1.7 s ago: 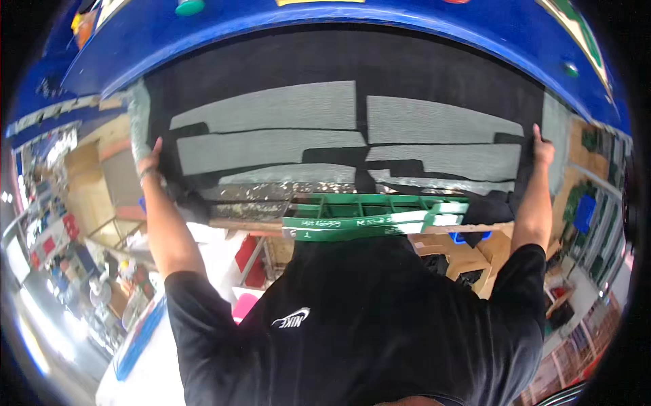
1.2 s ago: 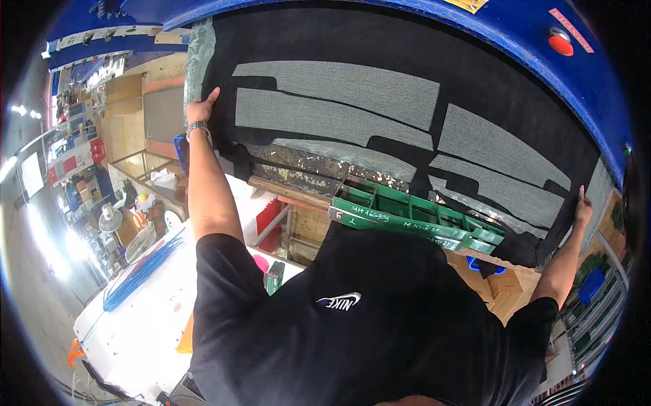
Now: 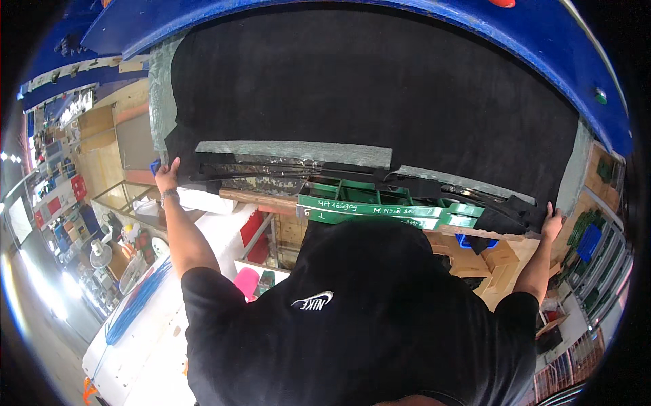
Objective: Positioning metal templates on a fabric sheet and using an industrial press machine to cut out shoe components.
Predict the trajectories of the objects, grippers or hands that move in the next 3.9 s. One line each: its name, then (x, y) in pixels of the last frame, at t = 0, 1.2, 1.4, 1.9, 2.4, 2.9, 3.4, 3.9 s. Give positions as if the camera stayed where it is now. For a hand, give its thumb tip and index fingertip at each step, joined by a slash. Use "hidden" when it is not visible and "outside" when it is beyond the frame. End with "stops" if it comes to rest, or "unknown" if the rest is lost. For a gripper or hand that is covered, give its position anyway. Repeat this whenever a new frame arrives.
black fabric sheet: (371, 101) (382, 96) (355, 89) stops
green metal cutting die: (392, 203) (392, 203) (392, 203) (392, 203) (392, 203) (392, 203) (380, 191) (385, 197)
left hand: (176, 157)/(171, 171) (180, 71)/(162, 68) (187, 126)/(166, 118) (233, 193)/(233, 184) (250, 192)/(245, 184) (245, 181)/(241, 175) (223, 172)/(220, 167) (180, 141)/(161, 142)
right hand: (549, 201)/(554, 207) (556, 94)/(566, 96) (522, 113)/(537, 100) (433, 86)/(438, 51) (433, 88)/(442, 50) (426, 90)/(437, 58) (414, 216)/(412, 200) (423, 210)/(420, 200)

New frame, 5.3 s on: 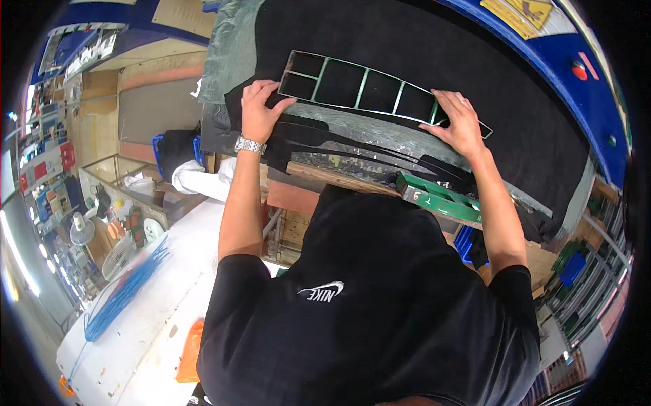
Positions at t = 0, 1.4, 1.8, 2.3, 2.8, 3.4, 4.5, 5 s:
green metal cutting die: (448, 203) (448, 203) (456, 206) (461, 205) (509, 235) (412, 37) (392, 63) (392, 63)
left hand: (290, 100)/(280, 85) (285, 97)/(270, 85) (339, 113)/(334, 93) (445, 208)/(432, 196) (456, 246)/(452, 234) (269, 60)/(272, 53) (285, 34)/(288, 27) (284, 33)/(287, 26)
right hand: (427, 125)/(434, 91) (469, 144)/(482, 128) (467, 228)/(475, 202) (488, 215)/(502, 209) (515, 259)/(528, 222) (448, 80)/(452, 29) (484, 111)/(487, 106) (483, 115)/(486, 111)

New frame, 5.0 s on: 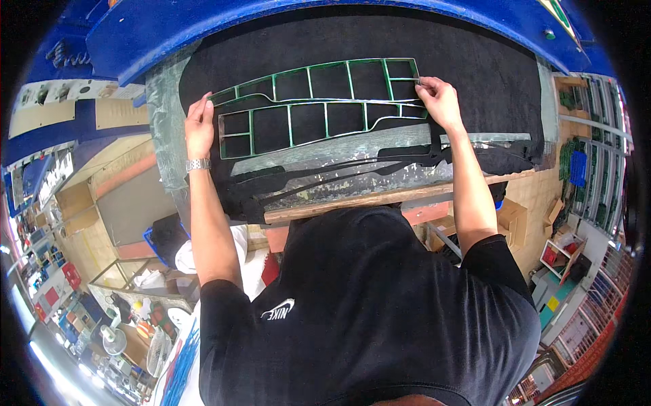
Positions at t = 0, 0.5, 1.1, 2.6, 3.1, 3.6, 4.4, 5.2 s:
black fabric sheet: (371, 81) (371, 81) (365, 76) (370, 53) (340, 110) stops
green metal cutting die: (320, 122) (320, 122) (320, 122) (320, 122) (296, 138) (315, 147) (342, 196) (342, 196)
green metal cutting die: (315, 83) (314, 86) hidden hidden (307, 98) stops
long black cut fabric piece: hidden hidden hidden hidden hidden (307, 144) (292, 171) (215, 214)
sliding press tray with wooden edge: (371, 140) (371, 140) (359, 105) (366, 76) (335, 160) stops
left hand: (211, 103)/(211, 94) (204, 116)/(194, 107) (323, 175)/(318, 160) (318, 137)/(307, 122) (212, 139)/(209, 134) (224, 141)/(228, 142) (288, 182)/(283, 156) (231, 265)/(230, 266)
right hand: (418, 88)/(420, 81) (418, 89)/(419, 82) (316, 54)/(315, 49) (384, 129)/(389, 119) (319, 158)/(317, 149) (339, 175)/(331, 172) (323, 179)/(304, 135) (196, 114)/(199, 106)

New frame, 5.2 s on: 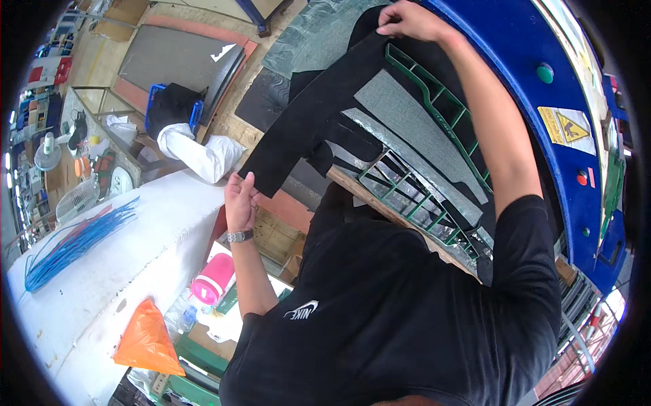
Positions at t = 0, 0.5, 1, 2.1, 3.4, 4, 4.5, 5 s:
green metal cutting die: (442, 110) (445, 110) (453, 97) (479, 115) (479, 115) (479, 115) hidden hidden
long black cut fabric piece: (310, 112) (334, 81) (334, 81) (334, 81) hidden (326, 94) (310, 118) (320, 300)
long black cut fabric piece: hidden hidden (434, 113) (415, 114) (311, 107) (334, 91) (315, 100) (324, 313)
left hand: (249, 173)/(246, 173) (297, 119)/(297, 110) (399, 64)/(384, 61) (405, 121)/(407, 108) (256, 162)/(258, 156) (263, 151)/(258, 145) (289, 126)/(267, 100) (340, 228)/(323, 209)
right hand: (382, 32)/(387, 30) (456, 145)/(471, 110) (470, 116)/(468, 103) (435, 103)/(437, 88) (376, 29)/(380, 31) (375, 40)/(383, 33) (335, 28)/(340, 20) outside

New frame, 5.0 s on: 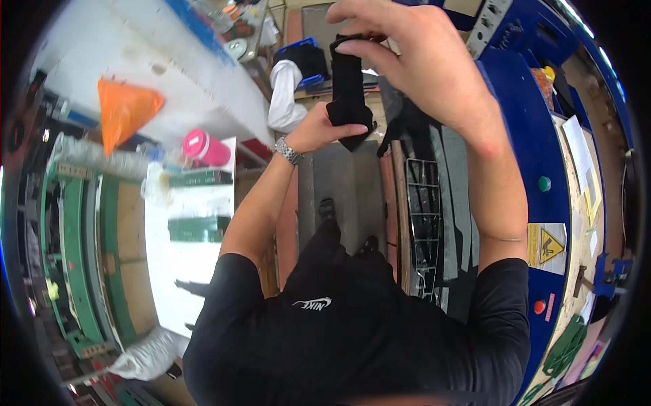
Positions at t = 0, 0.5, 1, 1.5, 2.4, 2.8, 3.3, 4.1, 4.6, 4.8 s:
black fabric sheet: (463, 213) (463, 213) (463, 213) (463, 213) (463, 213) (463, 213) (463, 213) (463, 213) (460, 284) (456, 282)
long black cut fabric piece: (349, 93) (245, 250) (189, 282) (202, 300) (215, 288) (219, 290) (203, 294) (201, 294) hidden hidden
long black cut fabric piece: (349, 91) (253, 241) (187, 282) (202, 300) (216, 286) (221, 288) (203, 293) (201, 294) hidden hidden
sliding press tray with wooden edge: (448, 213) (448, 213) (448, 213) (448, 213) (448, 213) (448, 213) (448, 213) (448, 213) (432, 289) (431, 289)
left hand: (363, 131)/(364, 119) (295, 263)/(295, 260) (240, 305)/(243, 302) (240, 312)/(242, 309) (255, 297)/(257, 295) (260, 304)/(263, 301) (244, 305)/(247, 301) (239, 313)/(243, 312) (286, 224)/(290, 221) (349, 206)/(353, 202)
right hand: (357, 47)/(342, 18) (202, 173)/(181, 152) (135, 242)/(134, 235) (164, 283)/(163, 282) (185, 268)/(183, 266) (192, 272)/(190, 270) (175, 282)/(170, 280) (338, 247)/(344, 243) (404, 334)/(400, 340) (395, 334)/(391, 341)

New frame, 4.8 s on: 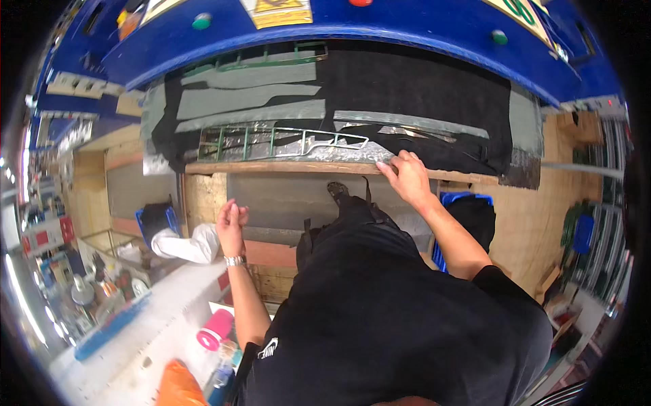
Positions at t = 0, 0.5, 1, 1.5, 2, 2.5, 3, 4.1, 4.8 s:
black fabric sheet: (341, 86) (344, 93) (349, 100) stops
green metal cutting die: (264, 58) (264, 58) (251, 62) (284, 67) (391, 102) (399, 109) (418, 121) (400, 100) (389, 103)
sliding press tray with wooden edge: (341, 117) (335, 129) (347, 148) stops
left hand: (234, 208)/(234, 202) (214, 130)/(217, 126) (183, 98)/(183, 96) (183, 100)/(183, 96) (251, 98)/(249, 92) (319, 110)/(309, 93) (342, 124)/(346, 108) (332, 126)/(324, 114) (329, 125)/(322, 119)
right hand: (381, 166)/(393, 170) (384, 153)/(399, 167) (308, 68)/(309, 36) (297, 82)/(300, 49) (425, 126)/(426, 89) (433, 123)/(434, 90) (482, 121)/(453, 127) (405, 116)/(380, 75) (424, 111)/(423, 72)

